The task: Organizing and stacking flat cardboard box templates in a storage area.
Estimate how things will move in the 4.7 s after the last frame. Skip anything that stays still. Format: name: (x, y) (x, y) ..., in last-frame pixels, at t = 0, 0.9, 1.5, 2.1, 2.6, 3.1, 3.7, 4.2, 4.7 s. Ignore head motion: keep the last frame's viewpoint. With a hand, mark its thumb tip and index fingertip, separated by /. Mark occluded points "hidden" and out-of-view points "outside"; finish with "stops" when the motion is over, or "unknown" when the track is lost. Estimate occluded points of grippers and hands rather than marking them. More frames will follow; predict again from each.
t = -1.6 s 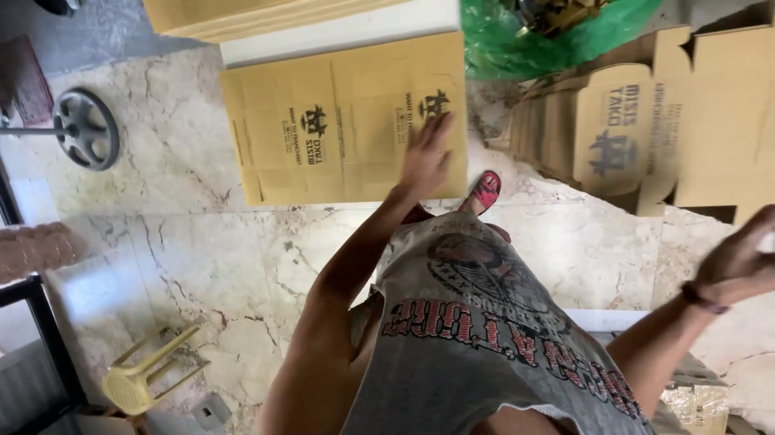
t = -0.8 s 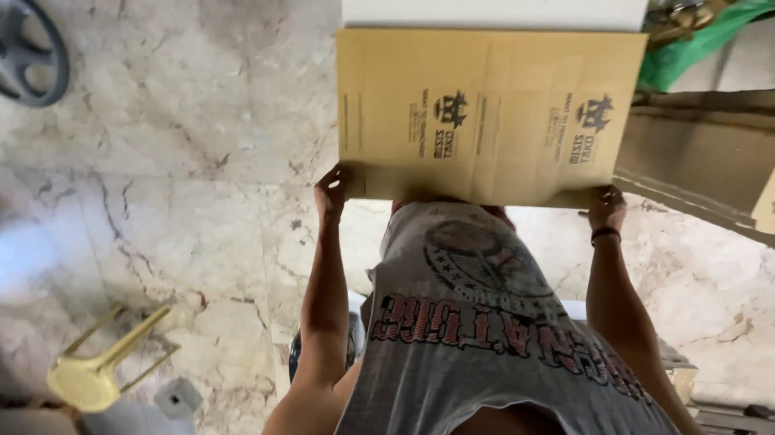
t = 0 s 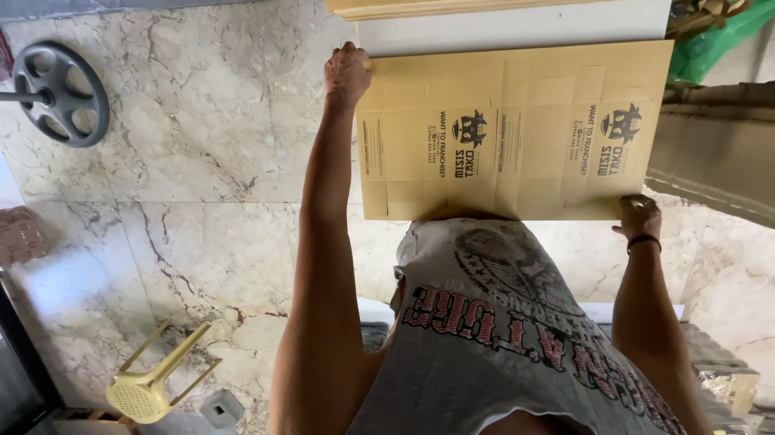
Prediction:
printed die-cut cardboard sheets: (509, 133) (509, 137) (507, 143) (506, 144) (504, 142) (508, 144) (543, 163) (564, 155) (539, 181)
left hand: (371, 72)/(365, 60) (372, 74)/(364, 62) (372, 123)/(363, 122) (376, 185)/(375, 176) (385, 201)/(378, 180) (345, 212)/(377, 197) (466, 211)/(452, 197) (449, 203)/(442, 196) (464, 252)/(460, 269)
right hand: (623, 199)/(624, 195) (621, 203)/(624, 199) (618, 204)/(623, 200) (616, 211)/(624, 199) (614, 217)/(623, 195) (625, 197)/(631, 194) (634, 217)/(600, 216) (663, 209)/(672, 195) (631, 228)/(620, 225)

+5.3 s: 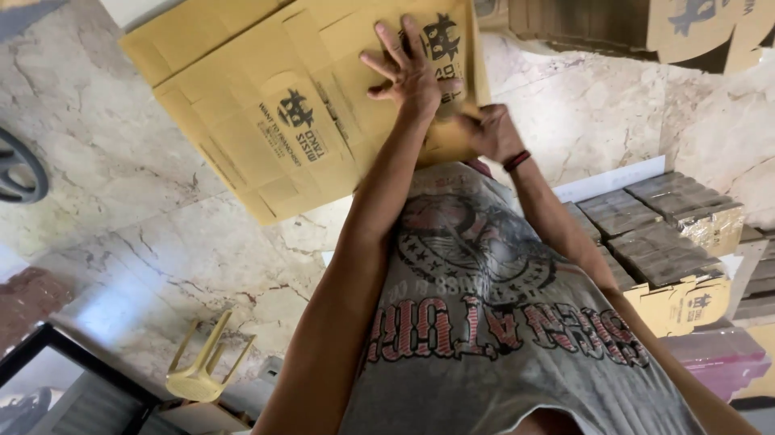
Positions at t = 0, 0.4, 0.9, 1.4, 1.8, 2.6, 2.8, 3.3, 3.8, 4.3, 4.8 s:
printed die-cut cardboard sheets: (325, 103) (326, 98) (328, 91) (324, 101) (319, 105) (312, 112) (333, 94) (340, 102) (348, 92) (352, 103) (325, 106)
left hand: (461, 83)/(401, 14) (444, 92)/(429, 20) (443, 87)/(439, 25) (396, 100)/(423, 44) (348, 127)/(396, 102) (337, 114)/(396, 104) (357, 138)/(397, 104) (392, 117)/(413, 84) (408, 114)/(430, 71) (395, 105)/(431, 71) (330, 65)/(327, 32)
right hand: (459, 110)/(465, 122) (462, 17)/(460, 24) outside (487, 22)/(514, 12) (378, 165)/(382, 169) (356, 181)/(354, 191) (384, 170)/(381, 171) (403, 143)/(395, 162) (417, 135)/(404, 144) (410, 142)/(408, 174) (372, 175)/(384, 165)

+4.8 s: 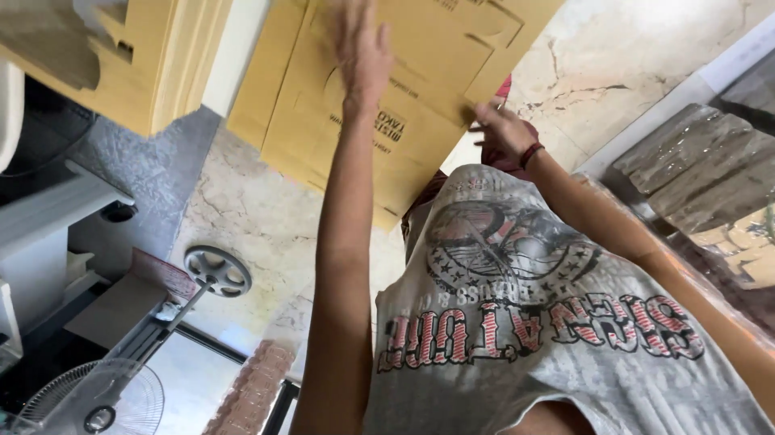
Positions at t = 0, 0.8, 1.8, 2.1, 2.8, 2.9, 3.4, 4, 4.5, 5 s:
printed die-cut cardboard sheets: (400, 66) (368, 122) (370, 120) (368, 122) (373, 119) (375, 128) (399, 74) (441, 100) (363, 31) (387, 59)
left hand: (387, 24)/outside (387, 198)/(374, 149) (419, 155)/(392, 102) (413, 156)/(395, 100) (386, 153)/(407, 109) (384, 155)/(409, 110) (369, 2)/outside (422, 41)/(419, 24) (317, 144)/(317, 118) (440, 180)/(437, 169)
right hand: (477, 106)/(489, 100) (392, 213)/(395, 204) (408, 176)/(417, 194) (410, 172)/(421, 189) (407, 179)/(408, 175) (408, 179)/(415, 194) (395, 186)/(408, 162) (432, 205)/(447, 198) (596, 130)/(597, 92) unknown

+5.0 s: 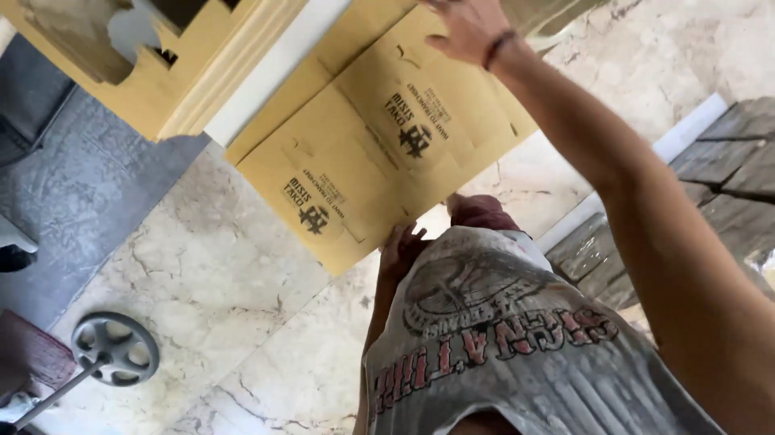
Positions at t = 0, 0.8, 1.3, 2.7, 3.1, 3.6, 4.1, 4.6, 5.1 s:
printed die-cut cardboard sheets: (381, 139) (380, 157) (383, 159) (373, 158) (380, 160) (385, 141) (378, 145) (373, 144) (363, 148)
cut-out cardboard box templates: hidden hidden hidden hidden hidden hidden hidden (444, 63) outside
left hand: (418, 243)/(413, 234) (504, 103)/(453, 58) (486, 111)/(459, 65) (403, 131)/(459, 121) (400, 134)/(456, 118) (478, 161)/(470, 112) (523, 138)/(515, 134) (522, 126)/(501, 135) (530, 116)/(513, 92)

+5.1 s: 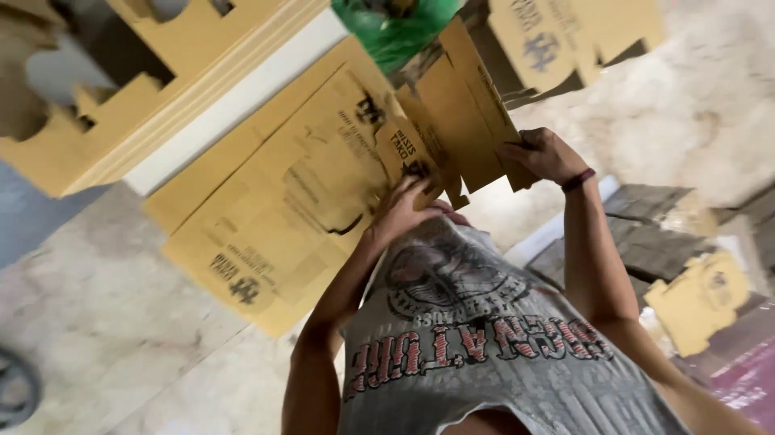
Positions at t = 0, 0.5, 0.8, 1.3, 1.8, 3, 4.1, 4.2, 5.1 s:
printed die-cut cardboard sheets: (297, 205) (303, 203) (303, 203) (303, 203) (303, 203) (322, 212) (346, 186) (351, 187) (314, 234)
cut-out cardboard box templates: (454, 121) (538, 53) outside (520, 20) (547, 7) hidden hidden hidden hidden
left hand: (437, 210)/(426, 187) (459, 87)/(439, 54) (519, 22)/outside (467, 40)/outside (445, 84)/(434, 25) (252, 344)/(232, 336) (350, 215)/(291, 206) (356, 213)/(293, 204) (370, 221)/(330, 195)
right hand: (500, 157)/(517, 165) (657, 78)/(676, 95) (671, 13)/(688, 9) (629, 48)/(639, 10) (662, 30)/(688, 9) (370, 237)/(375, 230) (388, 222)/(383, 214) (398, 226)/(388, 221) (361, 243)/(361, 240)

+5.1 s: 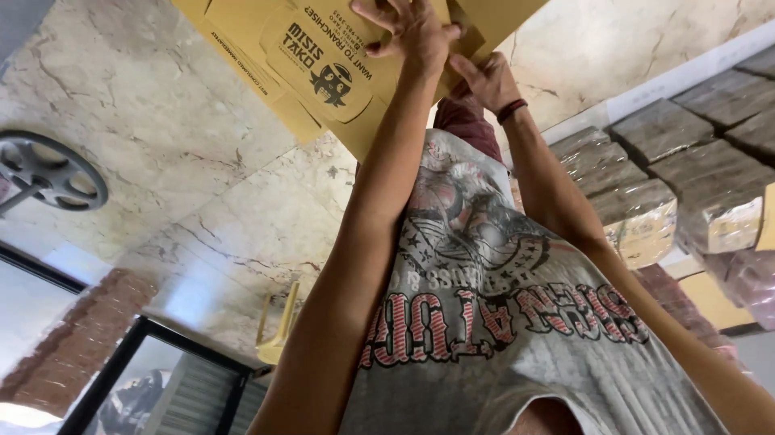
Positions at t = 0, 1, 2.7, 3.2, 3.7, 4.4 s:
printed die-cut cardboard sheets: (375, 42) (366, 45) outside outside outside outside
left hand: (457, 31)/outside (400, 61)/outside (401, 125)/(374, 73) (391, 130)/(374, 63) (369, 105)/(312, 95) (326, 109)/(315, 108)
right hand: (451, 62)/(448, 59) (427, 84)/(439, 102) (552, 36)/(549, 13) outside outside outside

